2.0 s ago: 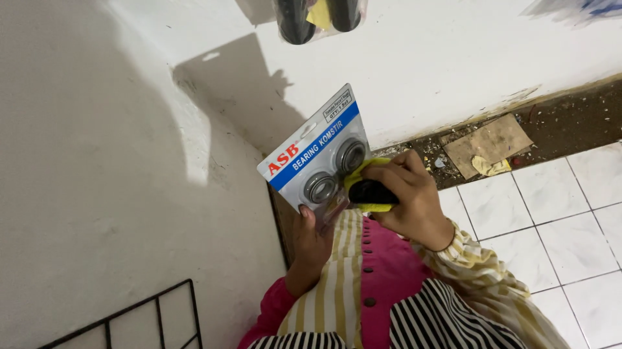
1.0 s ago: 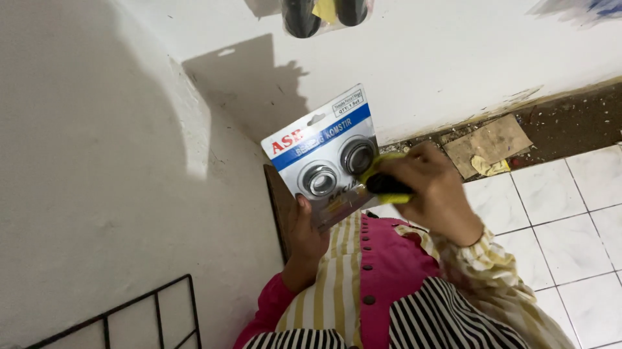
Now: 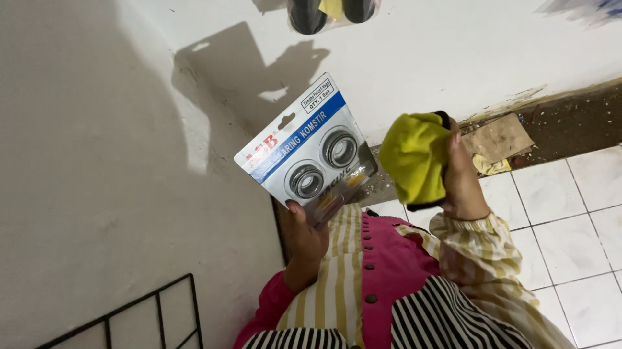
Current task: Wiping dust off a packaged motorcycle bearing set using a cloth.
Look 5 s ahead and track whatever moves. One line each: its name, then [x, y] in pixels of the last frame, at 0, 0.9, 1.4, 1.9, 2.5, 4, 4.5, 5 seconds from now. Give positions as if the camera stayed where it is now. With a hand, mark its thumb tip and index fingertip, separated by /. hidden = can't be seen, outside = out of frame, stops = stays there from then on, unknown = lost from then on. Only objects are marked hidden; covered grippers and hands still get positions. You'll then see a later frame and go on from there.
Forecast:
ASB bearing set blister pack: [311, 152] [318, 151] [344, 158] [336, 159] [331, 162] [322, 155] [343, 166] [357, 168]
yellow cloth with black trim: [415, 160] [403, 158] [399, 155] [398, 155] [364, 158] [441, 139] [414, 235] [394, 221]
left hand: [318, 206]/[300, 187] [319, 206]/[300, 184] [312, 194]/[324, 187] [314, 192]/[325, 184] [309, 191]/[322, 187] [317, 184]/[318, 172] [331, 183]/[327, 173] [329, 193]/[346, 182]
right hand: [445, 133]/[429, 110] [403, 162]/[415, 111] [379, 167]/[409, 112] [423, 144]/[430, 123] [376, 191]/[376, 177] [487, 142]/[488, 131] [441, 149]/[439, 132] [397, 179]/[394, 167]

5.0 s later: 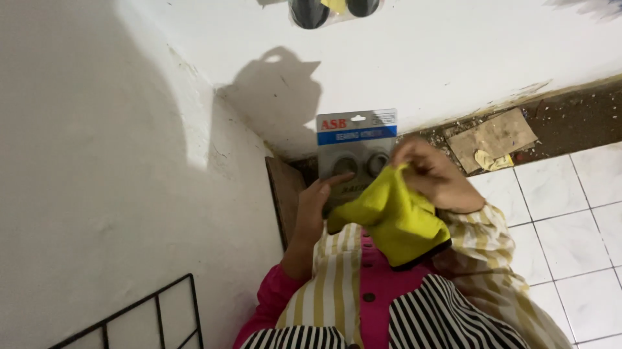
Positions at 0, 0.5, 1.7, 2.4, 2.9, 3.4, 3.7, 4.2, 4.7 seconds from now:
ASB bearing set blister pack: [357, 160] [346, 157] [335, 142] [339, 140] [332, 134] [347, 139] [347, 136] [329, 134] [334, 137]
yellow cloth with black trim: [394, 215] [356, 204] [349, 176] [361, 181] [361, 178] [376, 174] [373, 171] [362, 159] [378, 153]
left hand: [328, 185]/[346, 174] [331, 191]/[330, 194] [323, 178]/[319, 184] [332, 166]/[332, 151] [315, 166]/[326, 142] [310, 163]/[323, 151] [333, 173]/[326, 159] [304, 148]/[306, 143] [313, 154]/[319, 159]
right hand: [398, 173]/[395, 160] [367, 215]/[367, 185] [385, 172]/[373, 164] [395, 166]/[365, 163] [401, 170]/[378, 162] [412, 156]/[397, 143] [405, 148]/[399, 135] [423, 145]/[394, 117] [406, 161]/[407, 145]

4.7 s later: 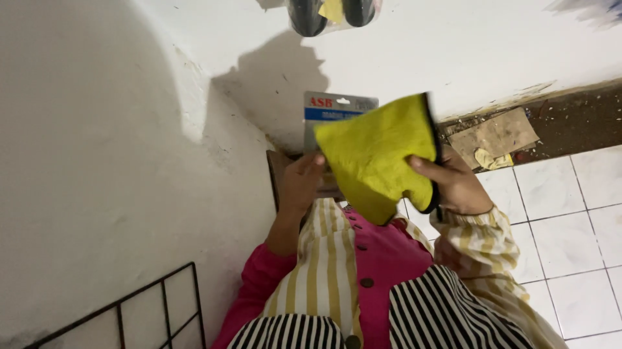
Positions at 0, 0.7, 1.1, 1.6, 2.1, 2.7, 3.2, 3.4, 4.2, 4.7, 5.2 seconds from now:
ASB bearing set blister pack: [338, 141] [366, 147] [355, 151] [352, 148] [339, 141] [344, 136] [365, 148] [378, 150] [365, 147] [355, 154] [369, 159]
yellow cloth with black trim: [381, 157] [369, 176] [375, 192] [367, 173] [352, 162] [347, 161] [402, 141] [359, 175] [354, 182] [384, 145] [410, 113]
left hand: [317, 157]/[323, 161] [335, 190]/[341, 178] [309, 168]/[336, 165] [338, 173]/[334, 173] [350, 173]/[341, 170] [324, 179]/[338, 167] [349, 193]/[330, 164] [344, 197]/[337, 202] [340, 192]/[340, 189] [345, 198]/[341, 197] [355, 204]/[351, 192]
right hand: [409, 166]/[410, 150] [392, 181]/[405, 185] [402, 195]/[400, 202] [427, 161]/[411, 122] [359, 164]/[377, 141] [332, 187]/[346, 146] [401, 154]/[402, 127] [385, 213]/[358, 174] [389, 214]/[355, 177] [402, 177]/[378, 146] [412, 149]/[400, 121]

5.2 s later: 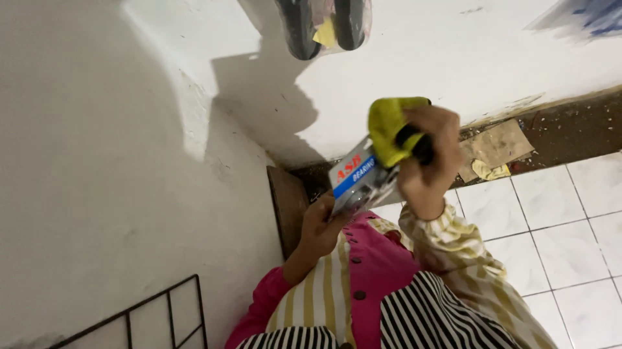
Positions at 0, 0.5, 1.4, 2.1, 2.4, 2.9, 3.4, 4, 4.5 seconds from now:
ASB bearing set blister pack: [365, 173] [338, 157] [313, 164] [324, 159] [324, 162] [311, 163] [325, 169] [323, 169] [324, 163]
yellow cloth with black trim: [398, 130] [357, 185] [379, 174] [370, 183] [353, 190] [337, 214] [379, 176] [384, 173] [353, 195]
left hand: [353, 216]/[348, 205] [329, 203]/[328, 185] [321, 212]/[312, 200] [292, 196]/[330, 185] [325, 215]/[335, 197] [332, 229]/[324, 185] [297, 208]/[337, 183] [298, 219]/[323, 184] [330, 223]/[335, 212]
right hand: [402, 163]/[390, 137] [367, 220]/[354, 189] [393, 185]/[387, 158] [388, 197]/[360, 187] [376, 206]/[345, 195] [335, 230]/[328, 223] [387, 206]/[370, 177] [386, 197]/[369, 175] [354, 204]/[335, 202]

